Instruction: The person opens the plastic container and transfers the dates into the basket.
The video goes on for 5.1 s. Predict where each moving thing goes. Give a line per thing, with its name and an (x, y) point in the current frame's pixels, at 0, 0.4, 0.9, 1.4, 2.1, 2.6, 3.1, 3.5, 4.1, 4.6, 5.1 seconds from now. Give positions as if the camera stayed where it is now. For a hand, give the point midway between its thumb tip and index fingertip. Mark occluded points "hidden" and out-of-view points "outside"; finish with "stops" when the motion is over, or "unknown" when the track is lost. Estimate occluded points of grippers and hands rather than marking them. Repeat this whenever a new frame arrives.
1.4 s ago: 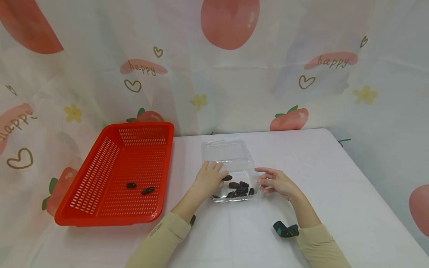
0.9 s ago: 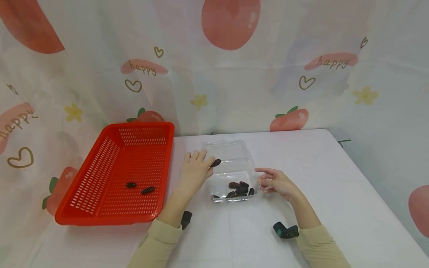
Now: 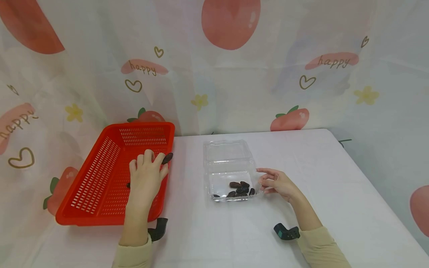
dark brown date: (167, 158) (146, 166) (134, 175) (132, 185) (137, 197) stops
left hand: (173, 163) (155, 170) (142, 178) (141, 185) (145, 178) (173, 169) (210, 171) (232, 177) (241, 183) stops

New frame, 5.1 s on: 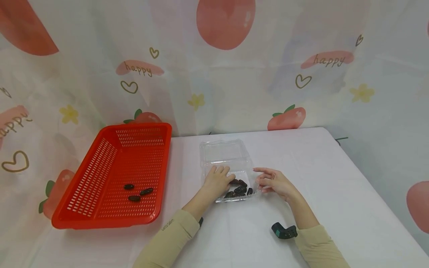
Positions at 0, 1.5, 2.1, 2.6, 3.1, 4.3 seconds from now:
reddish brown date: (234, 182) (201, 163) (168, 168) (143, 173) (136, 179) (139, 191)
left hand: (239, 181) (205, 166) (173, 172) (149, 176) (141, 182) (143, 181)

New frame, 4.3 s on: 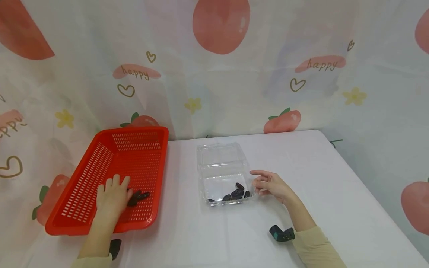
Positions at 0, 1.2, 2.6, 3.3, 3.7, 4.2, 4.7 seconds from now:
dark brown date: (239, 186) (239, 186) (240, 187) (241, 186) (238, 179) (230, 171) (213, 164)
left hand: (140, 185) (230, 177) (245, 183) (246, 185) (244, 179) (235, 171) (218, 167)

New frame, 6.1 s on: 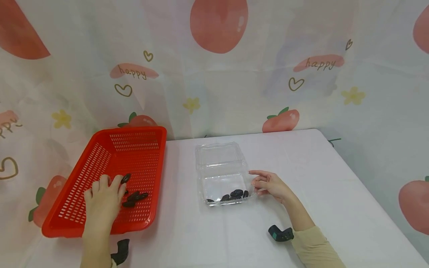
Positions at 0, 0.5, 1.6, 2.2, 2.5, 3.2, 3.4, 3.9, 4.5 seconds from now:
dark brown date: (125, 179) (110, 185) (119, 205) stops
dark brown date: (210, 200) (210, 200) (210, 200) (210, 200) (210, 200) (210, 200) (210, 200) (210, 200) (212, 182)
left hand: (134, 182) (118, 189) (117, 193) (147, 177) (183, 178) (222, 188) (224, 190) (223, 192) (217, 179)

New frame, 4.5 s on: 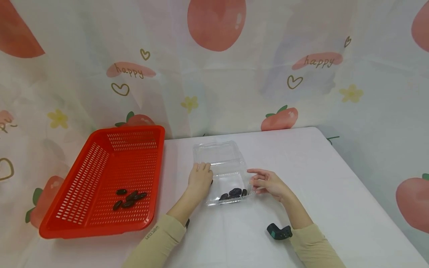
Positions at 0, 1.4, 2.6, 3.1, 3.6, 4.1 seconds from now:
dark brown date: (211, 182) (216, 180) (206, 165) (174, 165) (149, 178) (136, 188)
left hand: (216, 178) (220, 179) (209, 168) (179, 171) (156, 183) (142, 192)

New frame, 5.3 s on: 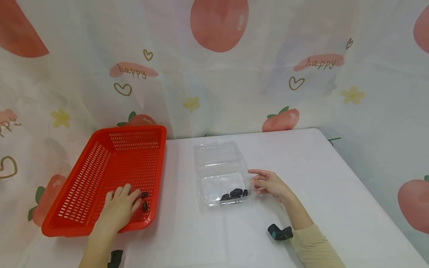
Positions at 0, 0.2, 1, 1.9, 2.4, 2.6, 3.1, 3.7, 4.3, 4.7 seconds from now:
dark brown date: (225, 197) (225, 197) (225, 197) (225, 197) (225, 195) (227, 193) (224, 195) (226, 194) (220, 178) (205, 158)
left hand: (150, 198) (150, 195) (202, 181) (231, 193) (229, 193) (230, 194) (231, 196) (229, 193) (225, 178) (211, 158)

